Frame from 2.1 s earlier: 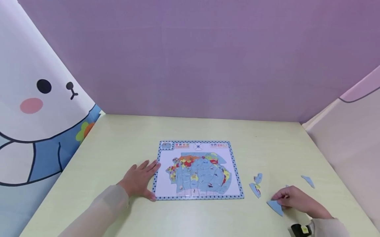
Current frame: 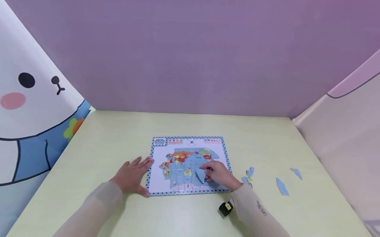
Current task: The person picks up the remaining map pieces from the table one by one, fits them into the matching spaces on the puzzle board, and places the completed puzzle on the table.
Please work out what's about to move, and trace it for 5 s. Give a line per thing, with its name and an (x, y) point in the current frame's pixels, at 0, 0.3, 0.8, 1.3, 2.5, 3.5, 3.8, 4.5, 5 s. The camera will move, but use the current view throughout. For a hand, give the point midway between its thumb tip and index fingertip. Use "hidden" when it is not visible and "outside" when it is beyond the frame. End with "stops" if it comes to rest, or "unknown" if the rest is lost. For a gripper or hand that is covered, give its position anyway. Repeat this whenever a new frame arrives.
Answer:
triangular blue puzzle piece: (201, 175) (185, 176) (170, 178) (165, 183) stops
right hand: (200, 171) (186, 172) (171, 175) (164, 179) (165, 182) (168, 181) (168, 179) (178, 175) (223, 176)

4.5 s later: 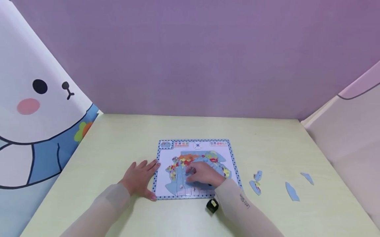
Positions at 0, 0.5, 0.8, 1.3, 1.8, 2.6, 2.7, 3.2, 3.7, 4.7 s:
right hand: (184, 179) (230, 179) (247, 181) (253, 185) (252, 187) (255, 186) (254, 186) (254, 182) (254, 185) (256, 186)

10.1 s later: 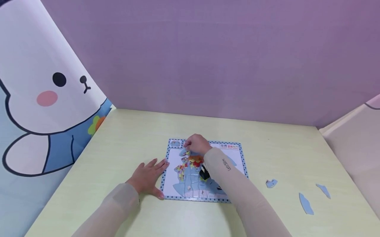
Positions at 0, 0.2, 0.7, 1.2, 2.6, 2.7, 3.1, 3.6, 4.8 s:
blue puzzle piece with yellow patch: (183, 153) (184, 153) (182, 154) (182, 154) (182, 154) (182, 154) (183, 153) (177, 161) hidden
right hand: (183, 150) (184, 150) (182, 152) (181, 152) (182, 154) (182, 154) (182, 153) (175, 159) unknown

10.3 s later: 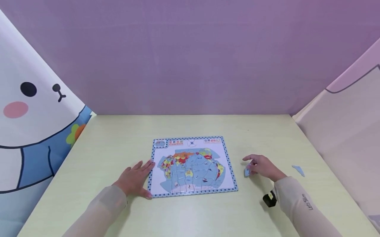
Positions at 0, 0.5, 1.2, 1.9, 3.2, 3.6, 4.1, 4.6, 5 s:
small notched blue puzzle piece: (248, 172) (242, 171) (234, 160) (205, 151) (170, 151) (170, 153) (169, 153) (169, 154) hidden
right hand: (245, 166) (244, 170) (237, 160) (209, 149) (172, 149) (171, 151) stops

